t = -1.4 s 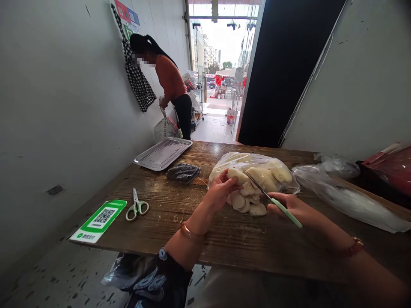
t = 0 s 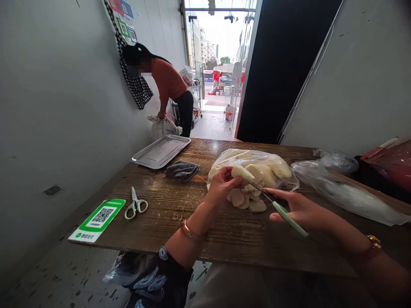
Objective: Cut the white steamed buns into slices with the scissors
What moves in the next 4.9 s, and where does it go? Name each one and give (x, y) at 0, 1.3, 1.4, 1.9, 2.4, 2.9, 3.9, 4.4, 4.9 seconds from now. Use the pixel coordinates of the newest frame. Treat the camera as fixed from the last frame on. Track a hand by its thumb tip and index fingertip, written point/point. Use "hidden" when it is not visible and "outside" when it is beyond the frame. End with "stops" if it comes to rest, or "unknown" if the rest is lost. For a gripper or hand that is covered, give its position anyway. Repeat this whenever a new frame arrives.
large green-handled scissors: (277, 206) (275, 207) (274, 206) (271, 206) (272, 205) (274, 208) (274, 205) (271, 207) (268, 203)
left hand: (244, 179)/(238, 171) (240, 178)/(240, 178) (241, 179)/(240, 178) (244, 178)/(241, 179) (243, 178)/(241, 179) (240, 175)/(242, 179) (243, 176)/(242, 180) stops
right hand: (268, 217)/(260, 189) (266, 212)/(262, 195) (265, 214)/(262, 194) (260, 213)/(257, 191) (263, 209)/(259, 195) (263, 216)/(259, 196) (263, 211)/(258, 201) (262, 215)/(256, 197) (257, 210)/(251, 195)

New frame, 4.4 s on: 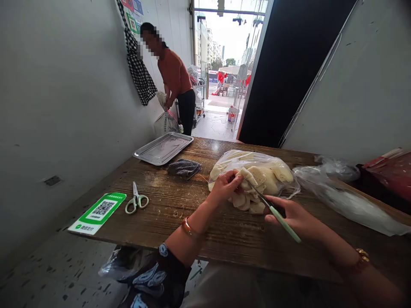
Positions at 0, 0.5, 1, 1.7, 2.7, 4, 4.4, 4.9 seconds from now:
large green-handled scissors: (272, 210) (270, 205) (265, 203) (292, 218) (333, 242) (316, 198) (293, 182) (307, 175)
clear plastic bag of buns and slices: (254, 176) (254, 176) (254, 176) (254, 176) (264, 178) (270, 181) (255, 174) (263, 174)
partly cut steamed bun piece: (245, 177) (245, 178) (241, 179) (237, 175) hidden hidden hidden hidden
left hand: (245, 175)/(244, 181) (248, 178)/(243, 183) (245, 177)/(241, 184) (238, 171)/(236, 169) (251, 159)/(252, 148) (239, 156)/(240, 149) (254, 189)/(255, 166) (252, 180)/(254, 160)
right hand: (264, 217)/(258, 198) (259, 211)/(252, 197) (254, 206)/(255, 210) (283, 218)/(273, 211) (330, 235)/(308, 223) (308, 192)/(310, 179) (288, 176)/(291, 167) (299, 173)/(296, 169)

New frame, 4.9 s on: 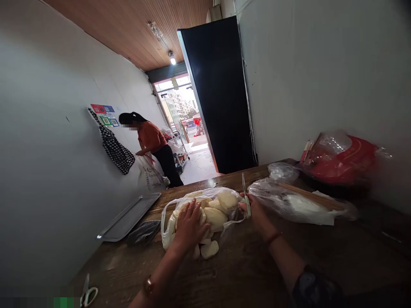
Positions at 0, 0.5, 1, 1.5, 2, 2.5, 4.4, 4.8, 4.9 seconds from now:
large green-handled scissors: (247, 199) (253, 192) (255, 192) (250, 199) (257, 198) (258, 197) (238, 222) (238, 226) (238, 225)
clear plastic bag of buns and slices: (202, 217) (203, 220) (203, 219) (201, 225) (207, 227) (206, 229) (187, 243) (191, 241) (195, 239)
left hand: (205, 224)/(201, 204) (232, 246)/(225, 219) (207, 245)/(215, 241) (196, 252)/(199, 260) (196, 260)/(197, 241) (172, 257)/(172, 262) (140, 255)/(138, 263) (162, 252)/(165, 243) (172, 247)/(172, 237)
right hand: (236, 202)/(240, 196) (244, 196)/(243, 188) (246, 196)/(245, 186) (244, 207)/(242, 196) (248, 204)/(248, 193) (249, 202)/(249, 192) (233, 234)/(227, 223) (235, 240)/(227, 229) (235, 236)/(229, 228)

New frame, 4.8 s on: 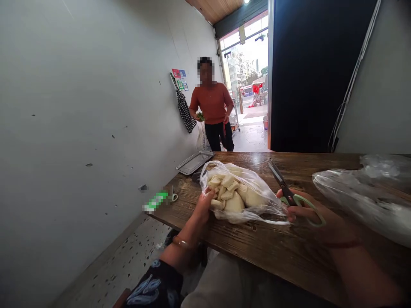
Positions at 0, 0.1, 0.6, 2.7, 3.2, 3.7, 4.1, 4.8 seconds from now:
large green-handled scissors: (294, 198) (295, 198) (304, 182) hidden hidden (341, 186) (341, 186) (345, 186)
clear plastic bag of buns and slices: (239, 192) (242, 192) (252, 191) (284, 197) (278, 197) (273, 193) stops
whole white steamed bun: hidden hidden hidden (297, 207) (297, 207) (297, 202) (297, 206) (276, 196)
left hand: (215, 189)/(216, 185) (222, 189)/(221, 184) (227, 191)/(226, 185) (240, 182)/(242, 182) (253, 191)/(246, 178) (296, 212)/(289, 192) (302, 202)/(289, 201) (279, 202)/(265, 179)
right hand: (287, 208)/(279, 196) (288, 205)/(281, 196) (290, 187)/(292, 179) unknown

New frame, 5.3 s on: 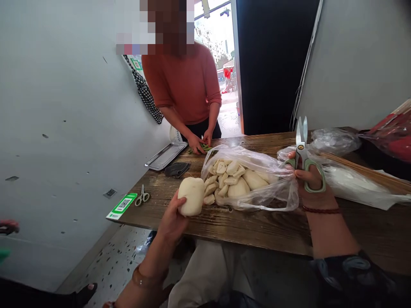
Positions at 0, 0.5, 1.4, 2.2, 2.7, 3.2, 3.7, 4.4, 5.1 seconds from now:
large green-handled scissors: (304, 158) (296, 161) hidden (283, 185) (235, 197) (258, 200) (260, 212) (245, 206) (263, 206)
clear plastic bag of buns and slices: (247, 179) (243, 179) hidden (222, 179) stops
whole white steamed bun: (191, 196) (202, 206) (204, 183) (199, 180) (197, 186) (196, 191) (223, 220) (206, 209) (249, 201)
left hand: (186, 198)/(187, 182) (197, 205)/(200, 195) (200, 181)/(203, 176) (196, 180)/(198, 173) (194, 186)/(199, 176) (191, 192)/(199, 180) (221, 223)/(230, 208) (202, 211)/(211, 196) (215, 192)/(212, 189)
right hand: (292, 172)/(289, 157) (285, 167)/(285, 159) unknown

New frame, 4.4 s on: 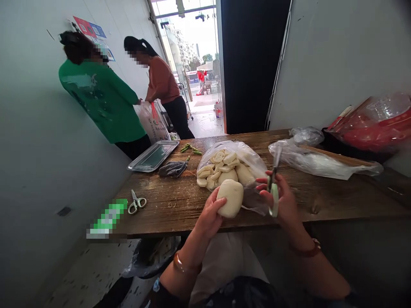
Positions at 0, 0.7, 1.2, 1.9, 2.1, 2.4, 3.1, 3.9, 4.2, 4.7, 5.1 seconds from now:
large green-handled scissors: (274, 185) (279, 187) (275, 189) (274, 188) (274, 189) (273, 189) (252, 159) (282, 188) stops
whole white steamed bun: (230, 198) (261, 186) (257, 188) (257, 189) (258, 189) (257, 188) (248, 168) (252, 169) stops
whole white steamed bun: (228, 176) (228, 176) (231, 179) (229, 183) (229, 182) (228, 183) (223, 184) stops
left hand: (228, 198)/(229, 186) (230, 183)/(225, 180) (238, 185)/(226, 180) (231, 192)/(220, 179) (233, 191)/(222, 177) (228, 192)/(221, 180) (203, 168)/(202, 168) (207, 169)/(206, 172) (206, 168)/(205, 173) (204, 168)/(205, 170) (208, 170)/(205, 172)
right hand: (259, 190)/(266, 174) (266, 187)/(261, 180) (261, 190)/(259, 181) (260, 189)/(260, 182) (260, 189)/(261, 182) (260, 189)/(261, 183) (247, 160)/(253, 153) (282, 187)/(279, 182) (258, 180)/(256, 179) (230, 189)/(235, 181) (224, 190)/(236, 179)

